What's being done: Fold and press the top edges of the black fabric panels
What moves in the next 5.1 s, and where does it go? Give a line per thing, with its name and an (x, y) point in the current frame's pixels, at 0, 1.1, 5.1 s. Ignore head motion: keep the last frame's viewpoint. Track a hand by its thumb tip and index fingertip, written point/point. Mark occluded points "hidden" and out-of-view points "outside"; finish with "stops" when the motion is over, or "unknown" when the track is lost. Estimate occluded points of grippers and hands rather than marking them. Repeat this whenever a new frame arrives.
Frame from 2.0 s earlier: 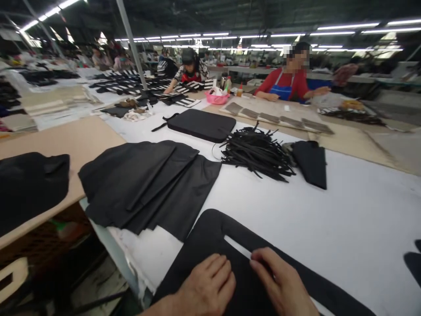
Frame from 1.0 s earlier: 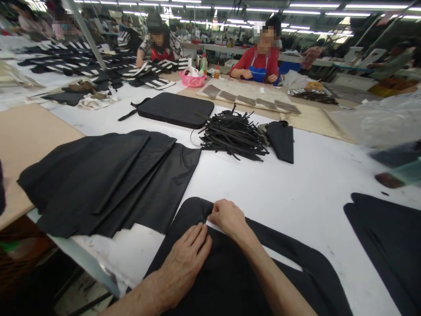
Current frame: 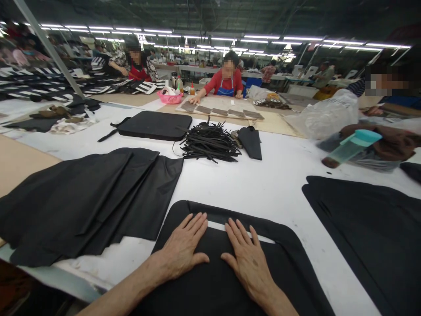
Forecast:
left hand: (209, 260)/(210, 223) (195, 249)/(183, 210) (83, 206)/(89, 203)
right hand: (225, 252)/(225, 226) (267, 232)/(270, 215) unknown

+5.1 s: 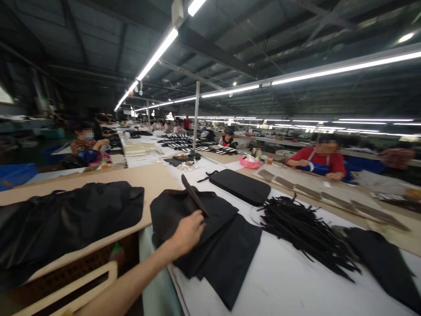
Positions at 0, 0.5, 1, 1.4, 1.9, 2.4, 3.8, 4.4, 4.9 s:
black fabric panel with glued slit: hidden hidden (230, 305) (230, 309) outside outside outside outside outside
stack of folded black fabric panels: (201, 233) (203, 236) (203, 236) (200, 228) (195, 224) (198, 219) (192, 222) stops

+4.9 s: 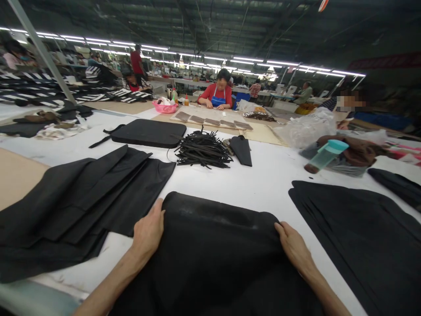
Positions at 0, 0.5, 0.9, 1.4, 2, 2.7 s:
black fabric panel with glued slit: (216, 263) (216, 274) (216, 299) (216, 299) (215, 289) (213, 295)
left hand: (162, 211)/(163, 202) (196, 290)/(204, 245) outside/(193, 289) outside/(161, 286) (193, 227)/(196, 226) (202, 224)/(198, 225)
right hand: (277, 224)/(276, 230) (240, 285)/(234, 250) outside/(239, 300) unknown

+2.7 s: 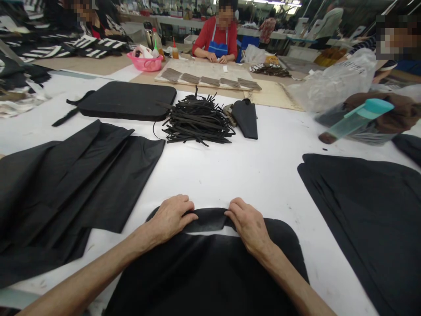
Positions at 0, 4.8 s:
black fabric panel with glued slit: (210, 276) (218, 271)
left hand: (197, 215)/(193, 214) (166, 213)/(163, 203)
right hand: (228, 209)/(230, 215) (293, 230)/(279, 234)

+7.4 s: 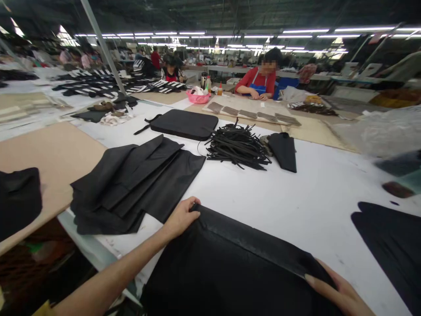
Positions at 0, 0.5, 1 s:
black fabric panel with glued slit: (234, 276) (234, 293) (251, 306)
left hand: (200, 214)/(203, 206) (191, 244)/(207, 232) (185, 238)/(205, 231)
right hand: (307, 268)/(294, 250) (302, 269)/(289, 250) (354, 290)/(338, 272)

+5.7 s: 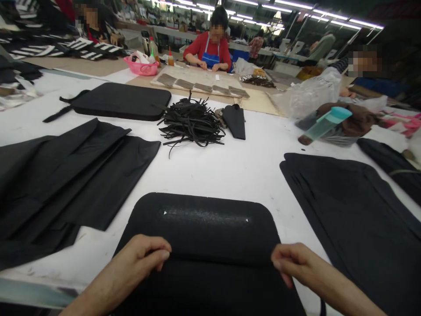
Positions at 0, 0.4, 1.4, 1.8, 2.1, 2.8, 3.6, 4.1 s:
thin black fabric strip: (220, 260) (204, 227) (208, 221) stops
left hand: (170, 250)/(168, 264) (165, 221)/(158, 230) (162, 214)/(158, 222) (159, 214)/(156, 222) (159, 215)/(157, 222) (161, 214)/(157, 222) (162, 235)/(184, 218) (162, 233)/(183, 218)
right hand: (273, 263)/(279, 275) (252, 226)/(259, 237) (250, 223)/(256, 235) (250, 224)/(255, 235) (250, 224)/(255, 235) (252, 223)/(257, 232) (254, 223)/(256, 232) (259, 225)/(260, 229)

